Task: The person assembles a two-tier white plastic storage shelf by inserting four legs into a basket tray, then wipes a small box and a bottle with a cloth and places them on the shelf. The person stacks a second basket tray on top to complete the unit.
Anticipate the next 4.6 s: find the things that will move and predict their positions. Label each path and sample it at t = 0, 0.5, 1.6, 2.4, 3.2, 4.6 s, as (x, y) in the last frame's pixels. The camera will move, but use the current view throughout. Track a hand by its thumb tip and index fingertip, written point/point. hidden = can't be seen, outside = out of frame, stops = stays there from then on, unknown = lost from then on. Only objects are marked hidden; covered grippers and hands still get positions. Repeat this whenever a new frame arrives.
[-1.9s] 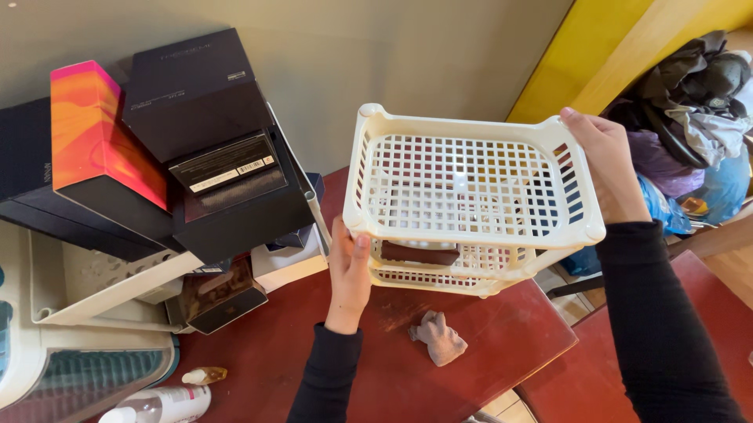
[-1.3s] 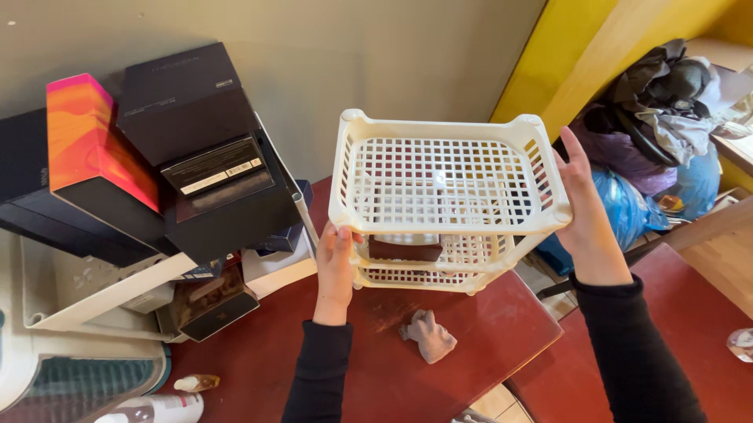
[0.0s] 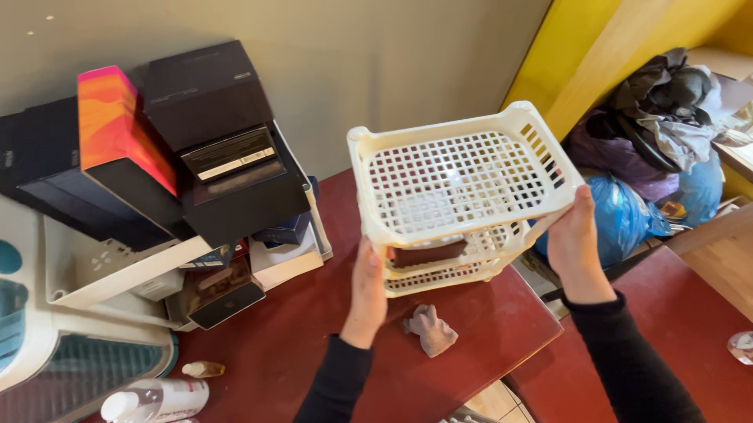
left hand: (371, 258)/(391, 233) (347, 202)/(338, 181) (380, 187)/(374, 151) (384, 183)/(376, 156) (383, 239)/(381, 198) (374, 224)/(366, 207)
right hand: (584, 186)/(554, 165) (583, 173)/(562, 155) (601, 177)/(581, 158) (601, 179)/(577, 161) (592, 188)/(564, 162) (587, 201)/(552, 188)

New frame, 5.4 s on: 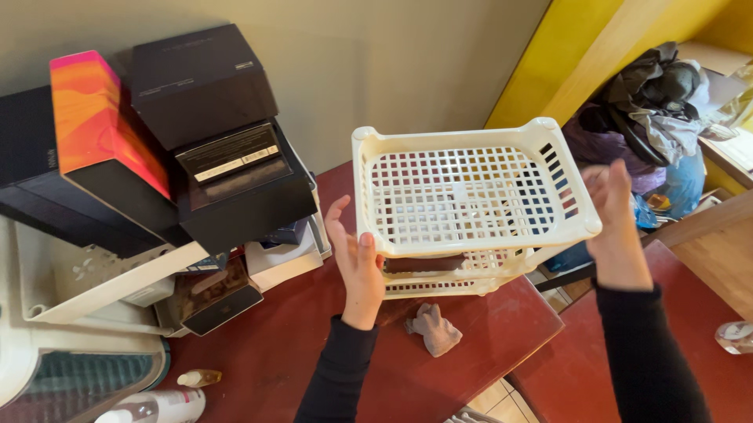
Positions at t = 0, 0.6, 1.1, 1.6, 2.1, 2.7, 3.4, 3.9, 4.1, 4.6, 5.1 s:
small grey cloth: (434, 330) (434, 330) (434, 330) (434, 330) (434, 330) (434, 330) (434, 330) (434, 330) (418, 321) (413, 335) (359, 393)
left hand: (367, 232)/(348, 199) (370, 232)/(353, 200) (368, 233)/(352, 202) (372, 238)/(350, 201) (388, 248)/(352, 207) (383, 316)/(345, 271) (270, 422)/(246, 387) (388, 379)/(380, 342) (415, 374)/(409, 338) (429, 383)/(420, 338) (335, 382)/(332, 385)
right hand: (627, 160)/(572, 159) (553, 115)/(538, 125) (550, 119)/(537, 127) (575, 143)/(560, 121) (579, 185)/(568, 152) (443, 304)/(430, 282) (292, 419)/(269, 393) (400, 367)/(392, 331) (421, 347)/(420, 315) (424, 342)/(419, 314) (363, 388)/(354, 355)

